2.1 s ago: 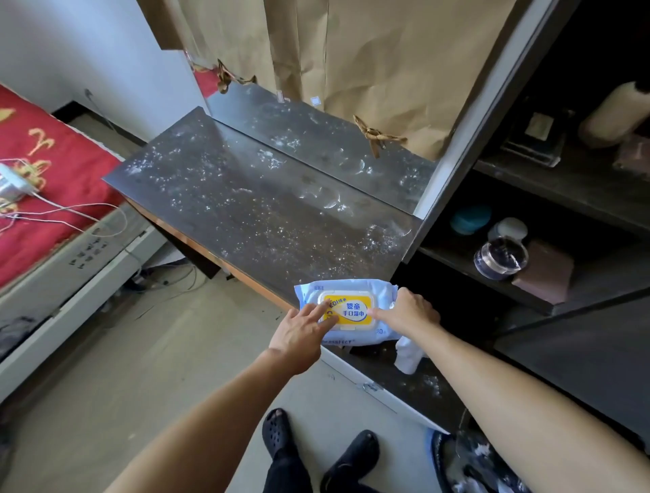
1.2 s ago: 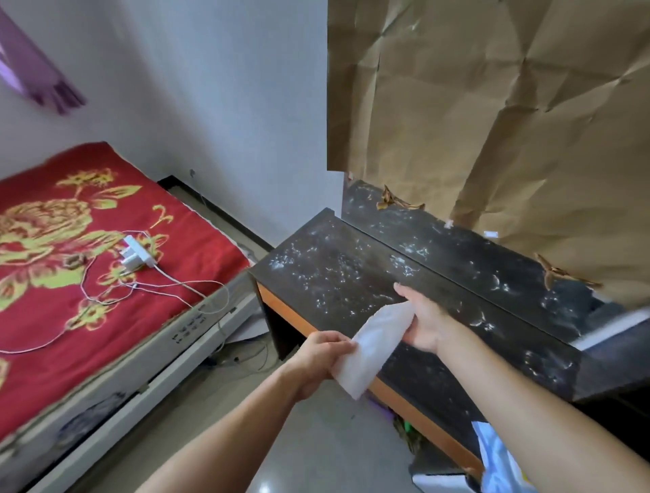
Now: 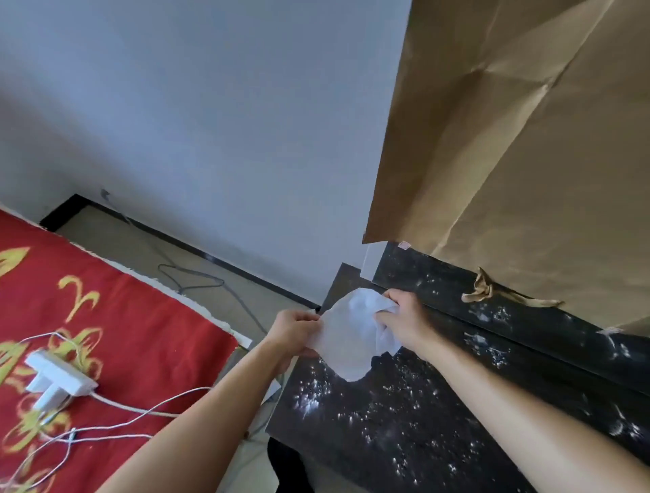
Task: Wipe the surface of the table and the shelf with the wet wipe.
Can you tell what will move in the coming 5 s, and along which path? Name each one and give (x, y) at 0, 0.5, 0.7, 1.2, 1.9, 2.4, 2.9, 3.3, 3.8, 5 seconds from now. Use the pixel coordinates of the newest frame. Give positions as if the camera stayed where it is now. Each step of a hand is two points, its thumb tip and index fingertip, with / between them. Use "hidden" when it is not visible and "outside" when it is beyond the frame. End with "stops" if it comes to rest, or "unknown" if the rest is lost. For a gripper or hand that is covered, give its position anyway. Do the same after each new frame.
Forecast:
white wet wipe: (352, 331) (342, 275) (347, 282) (335, 269) (350, 337) (322, 337) (313, 341) (335, 313) (323, 346) (362, 342)
left hand: (319, 326)/(324, 326) (280, 361)/(281, 368) (283, 381)/(281, 397) (271, 378)/(278, 400) (266, 382)/(272, 403) (264, 380)/(271, 402) (264, 376)/(270, 399) (265, 378)/(272, 400) (262, 420)/(275, 417) (285, 359)/(287, 377)
right hand: (378, 317)/(382, 318) (344, 283)/(351, 272) (357, 301)/(349, 289) (347, 283)/(338, 270) (365, 346)/(355, 338) (341, 346)/(324, 333) (330, 348)/(314, 338) (346, 320)/(337, 311) (332, 347)/(326, 338) (381, 354)/(366, 342)

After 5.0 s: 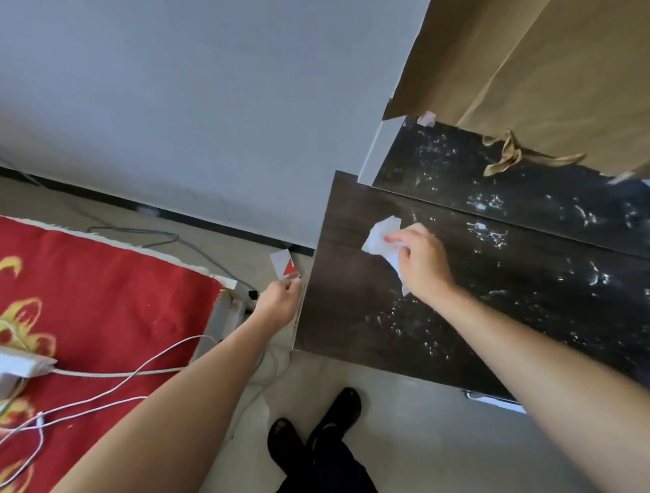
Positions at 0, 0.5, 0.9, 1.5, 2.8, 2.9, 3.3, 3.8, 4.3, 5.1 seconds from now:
white wet wipe: (384, 241) (359, 200) (346, 260) (353, 273) (389, 194) (389, 202) (408, 219) (391, 244) (417, 234) (382, 383)
left hand: (299, 277)/(302, 296) (293, 282)/(298, 307) (292, 282)/(298, 310) (292, 283)/(296, 304) (341, 264)/(314, 247) (340, 262)/(313, 245) (341, 262)/(313, 246) (340, 262)/(312, 244) (340, 263)/(314, 244) (332, 266)/(317, 244)
right hand: (406, 248)/(387, 240) (385, 212)/(367, 199) (361, 268)/(353, 266) (370, 285)/(362, 285) (409, 203)/(400, 202) (410, 215)/(399, 209) (427, 232)/(414, 227) (406, 259)/(397, 250) (430, 246)/(422, 242) (408, 389)/(393, 380)

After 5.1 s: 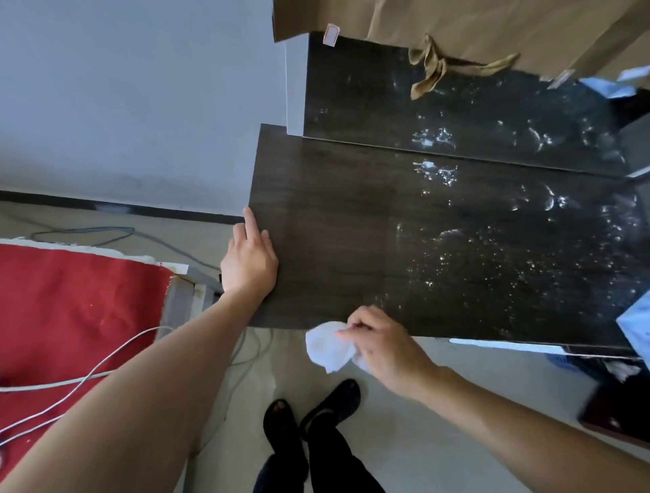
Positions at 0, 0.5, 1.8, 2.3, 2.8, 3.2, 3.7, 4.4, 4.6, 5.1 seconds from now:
white wet wipe: (330, 346) (389, 369) (387, 147) (387, 240) (392, 305) (368, 315) (348, 313) (476, 162) (441, 158) (420, 150)
left hand: (264, 230)/(246, 208) (303, 279)/(297, 251) (313, 270)/(301, 253) (314, 269)/(300, 255) (313, 272)/(301, 256) (310, 276)/(301, 257) (281, 303)/(290, 267) (375, 286)/(362, 263) stops
right hand: (358, 347)/(341, 340) (415, 361)/(393, 355) (415, 157)/(402, 153) (414, 243)/(398, 240) (418, 299)/(401, 303) (399, 327)/(384, 330) (382, 329)/(362, 325) (487, 169)/(477, 164) (447, 170)/(438, 160) (437, 168)/(423, 162)

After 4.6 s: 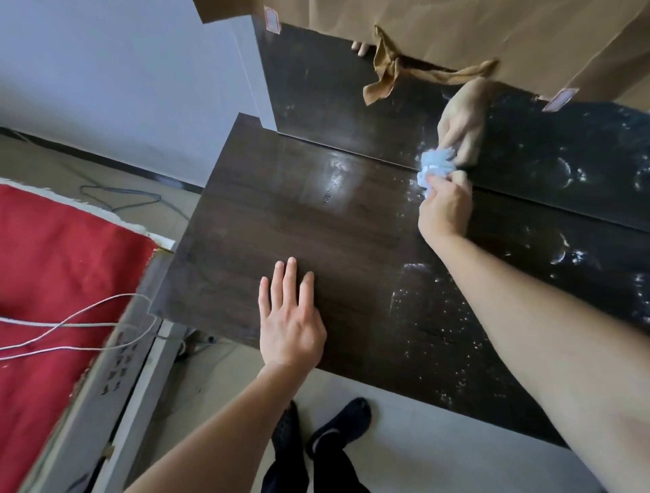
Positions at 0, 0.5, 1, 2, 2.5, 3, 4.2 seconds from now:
white wet wipe: (430, 178) (404, 165) (435, 188) (393, 278) (380, 405) (537, 233) (437, 309)
left hand: (305, 305)/(303, 278) (305, 305)/(304, 277) (306, 305)/(304, 278) (305, 306)/(304, 278) (304, 306)/(303, 280) (352, 322)/(349, 302) (359, 320)/(346, 296)
right hand: (433, 192)/(427, 179) (420, 189)/(406, 179) (456, 201)/(449, 206) (415, 289)/(398, 287) (401, 423)/(379, 420) (555, 249)/(542, 241) (450, 302)/(439, 303)

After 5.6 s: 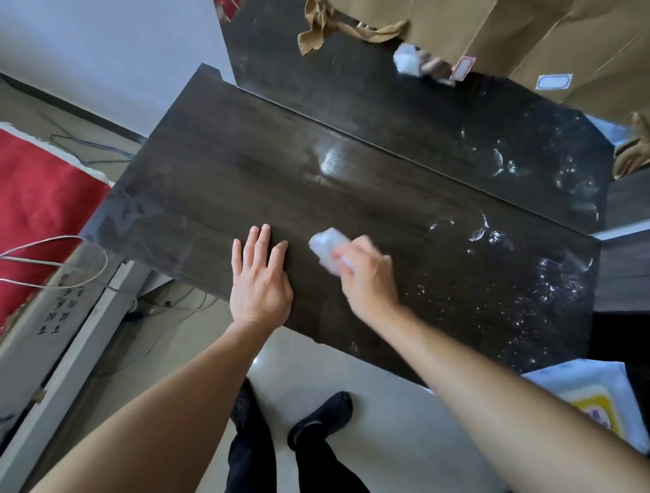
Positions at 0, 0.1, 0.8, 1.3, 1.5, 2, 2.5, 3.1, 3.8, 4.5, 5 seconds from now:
white wet wipe: (329, 249) (317, 307) (411, 323) (455, 207) (403, 276) (393, 296) (399, 285) (383, 352) (535, 208) (479, 248) (472, 284)
left hand: (276, 270)/(279, 248) (273, 270)/(278, 249) (311, 279)/(312, 256) (314, 283)/(312, 256) (316, 281)/(313, 255) (316, 280)/(312, 256) (315, 280)/(312, 256) (314, 279)/(313, 256) (332, 294)/(326, 270) stops
right hand: (345, 264)/(337, 258) (335, 318)/(325, 318) (432, 332)/(420, 331) (463, 221)/(458, 217) (421, 268)/(410, 265) (413, 283)/(401, 279) (416, 298)/(410, 294) (397, 380)/(385, 365) (560, 219)/(561, 214) (501, 258)/(494, 259) (491, 297)/(474, 286)

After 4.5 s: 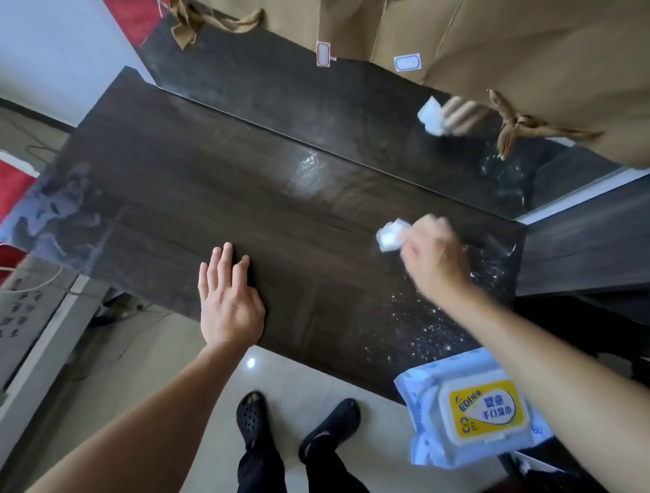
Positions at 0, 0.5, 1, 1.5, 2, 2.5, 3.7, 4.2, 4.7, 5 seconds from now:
white wet wipe: (392, 236) (385, 272) (327, 317) (295, 391) (487, 394) (575, 391) (427, 292) (480, 217) (466, 225) (410, 295)
blue wet wipe pack with yellow label: (480, 408) (480, 408) (480, 408) (480, 408) (474, 429) (477, 405) (235, 302) stops
left hand: (242, 287)/(240, 262) (242, 288)/(241, 262) (242, 288)/(242, 263) (239, 288)/(241, 265) (276, 306)/(275, 289) (450, 418)/(437, 422) (277, 255)/(277, 246) (353, 336)/(359, 311) (347, 323)/(351, 302) (347, 322)/(349, 302)
right hand: (413, 246)/(408, 247) (402, 284)/(387, 274) (344, 324)/(340, 325) (322, 395)/(301, 397) (485, 396)/(480, 415) (575, 396)/(573, 394) (431, 295)/(423, 297) (493, 227)/(486, 221) (479, 232)/(474, 236) (430, 299)/(416, 298)

